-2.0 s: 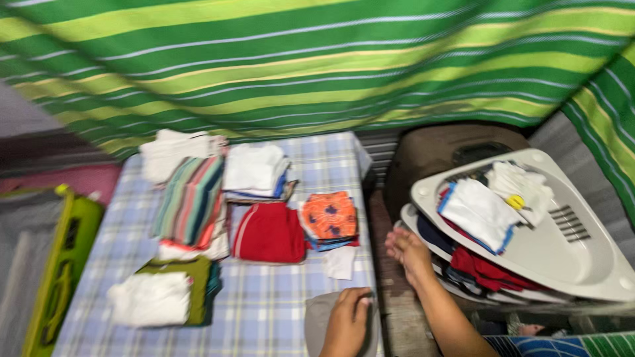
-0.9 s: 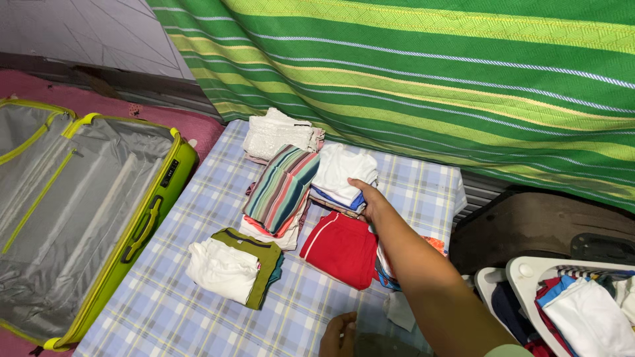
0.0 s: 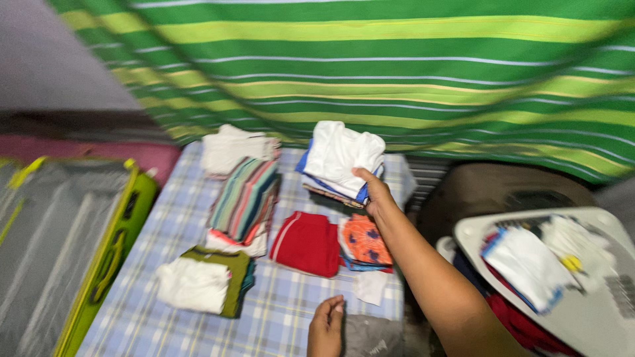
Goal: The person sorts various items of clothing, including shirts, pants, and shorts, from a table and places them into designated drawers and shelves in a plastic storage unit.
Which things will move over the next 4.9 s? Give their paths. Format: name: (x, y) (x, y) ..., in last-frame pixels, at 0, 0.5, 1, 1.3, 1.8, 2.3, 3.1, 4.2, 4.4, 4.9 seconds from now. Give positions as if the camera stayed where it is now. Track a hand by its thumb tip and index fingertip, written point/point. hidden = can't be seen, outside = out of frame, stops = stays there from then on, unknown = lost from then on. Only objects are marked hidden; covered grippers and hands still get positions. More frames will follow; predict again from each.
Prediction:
stack of folded white and blue shirts: (341, 164) (499, 226) outside outside outside (629, 305) (624, 315) stops
stack of small clothes with orange patterned top: (365, 242) (365, 242) (365, 242) (365, 242) (365, 242) (365, 242) (365, 242) (363, 241) (390, 235) (504, 310)
left hand: (339, 308)/(340, 299) (400, 251)/(439, 249) (598, 307)/(594, 282) (623, 322)/(624, 298) (589, 306)/(570, 283) (581, 305)/(571, 283) (384, 307)/(379, 293) (371, 289)/(357, 277) (373, 286)/(360, 277) (466, 307)/(486, 296)
right hand: (355, 171)/(353, 173) (538, 247)/(507, 237) outside outside outside (594, 291)/(631, 298) (414, 254)/(445, 240) (372, 244)/(373, 236) (405, 243)/(401, 234) (539, 335)/(515, 311)

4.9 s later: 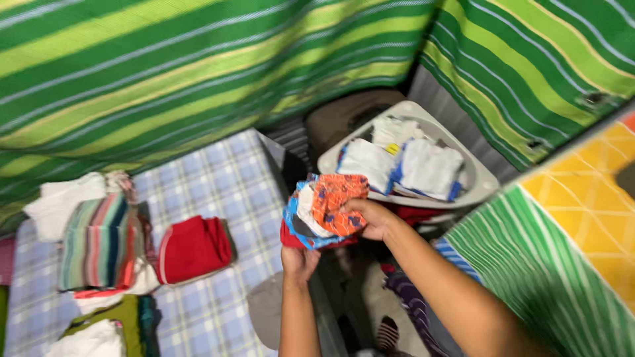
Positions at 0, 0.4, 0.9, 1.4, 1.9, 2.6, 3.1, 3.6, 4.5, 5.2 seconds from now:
stack of small clothes with orange patterned top: (327, 208) (365, 180) (395, 90) (440, 97) (424, 123) (416, 147) (425, 131) (427, 121) (429, 127) (429, 127)
left hand: (290, 221)/(304, 205) (334, 186)/(353, 176) (372, 133)/(380, 136) (409, 133)/(411, 125) (410, 130)/(414, 121) (401, 133)/(410, 117) (401, 133)/(401, 127) (397, 128)/(391, 132) (392, 144)/(393, 123) (380, 157)/(376, 140)
right hand: (343, 210)/(329, 205) (382, 181)/(373, 176) (401, 91)/(403, 86) (445, 94)/(448, 91) (436, 122)/(439, 116) (424, 140)/(427, 133) (432, 127)/(447, 129) (407, 114)/(418, 102) (401, 146)/(428, 133) (382, 157)/(400, 142)

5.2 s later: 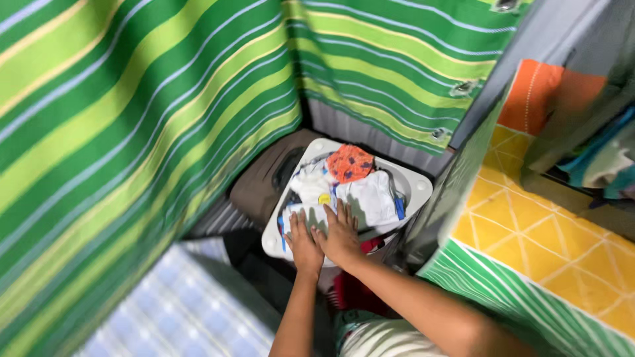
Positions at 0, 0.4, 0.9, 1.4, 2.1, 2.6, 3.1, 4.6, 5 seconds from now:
folded red shorts with white stripes: hidden outside outside outside outside outside (383, 353) (346, 355) (338, 346)
loose red and navy garment: (354, 293) (354, 293) (354, 293) (354, 293) (354, 293) (354, 293) (354, 293) (349, 305) (335, 304)
left hand: (315, 229)/(303, 213) (339, 330)/(319, 320) outside outside outside outside outside (336, 352)/outside (335, 348)/outside
right hand: (317, 232)/(326, 206) (360, 301)/(362, 270) outside/(333, 340) outside outside/(379, 352) (423, 338)/(411, 331) (391, 329)/(383, 329) (353, 298)/(356, 284) (344, 295)/(339, 284)

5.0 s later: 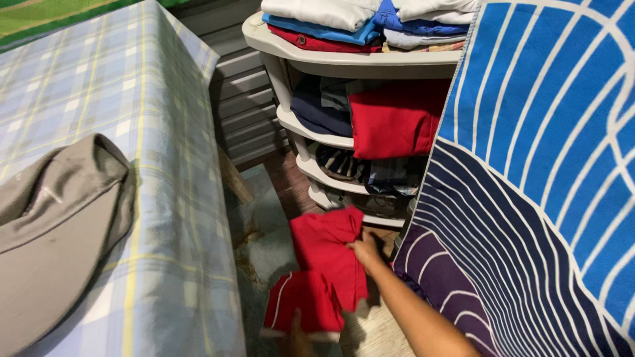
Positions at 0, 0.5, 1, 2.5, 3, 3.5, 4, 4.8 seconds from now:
folded red shorts with white stripes: (303, 303) (311, 284) (320, 286) (281, 219) (278, 207) (284, 211) (291, 218) (295, 218)
loose red and navy garment: (329, 250) (320, 259) (331, 287) (334, 215) (339, 197) (358, 117) (352, 122) (366, 115)
left hand: (298, 305)/(280, 322) (320, 270)/(313, 259) (323, 264)/(296, 251) (274, 233)/(269, 220) (276, 235)/(264, 216) (271, 228)/(269, 216) (277, 233)/(264, 218) (282, 231)/(268, 218)
right hand: (348, 244)/(349, 229) (351, 271)/(353, 244) (358, 265)/(351, 225) (341, 214)/(349, 182) (340, 200)/(346, 188) (364, 146)/(371, 131) (343, 153)/(351, 124) (318, 77)/(321, 58)

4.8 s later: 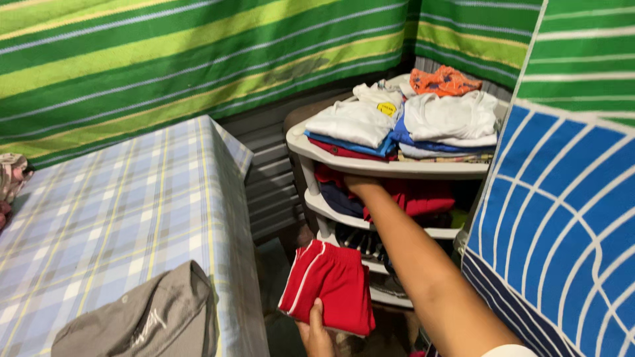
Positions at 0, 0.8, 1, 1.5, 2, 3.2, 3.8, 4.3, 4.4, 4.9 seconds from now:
folded red shorts with white stripes: (328, 288) (321, 280) (338, 293) (350, 260) (351, 246) (347, 233) stops
loose red and navy garment: (382, 193) (364, 196) stops
gray cap: (139, 319) (139, 319) (139, 319) (139, 319) (139, 319) (139, 319) (259, 247) (345, 311) (349, 309) (358, 277)
left hand: (318, 301)/(303, 288) (310, 295)/(305, 291) (322, 302)/(313, 295) (342, 319)/(332, 319) (339, 321)/(332, 319) (340, 313)/(333, 306) (329, 318)/(325, 307) (332, 325)/(326, 316) (331, 331)/(323, 325) (336, 337)/(330, 334)
right hand: (340, 162)/(342, 147) (351, 245)/(367, 225) (362, 278)/(348, 286) (367, 245)/(360, 243) (365, 231)/(363, 236) (300, 253)/(303, 236) (307, 247)/(301, 226) (367, 318)/(368, 311) (366, 313)/(361, 305) (369, 279)/(368, 276)

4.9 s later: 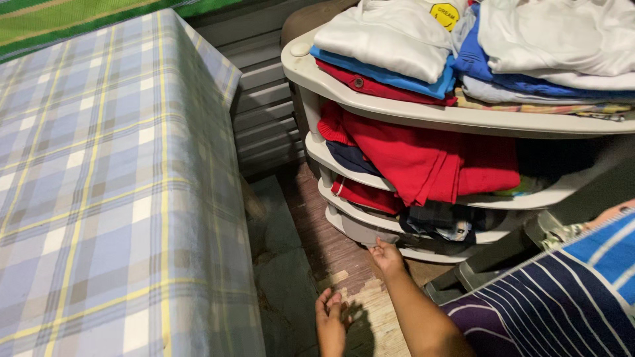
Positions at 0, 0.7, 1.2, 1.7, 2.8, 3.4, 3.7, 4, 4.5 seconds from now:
yellow, green and blue patterned cover cloth: (566, 288) (566, 288) (566, 288) (566, 288) (566, 288) outside outside outside outside
left hand: (336, 297)/(330, 291) (349, 307)/(342, 296) (365, 351)/(355, 327) outside unknown
right hand: (377, 234)/(376, 229) (373, 256)/(375, 247) (376, 325)/(370, 300) outside unknown

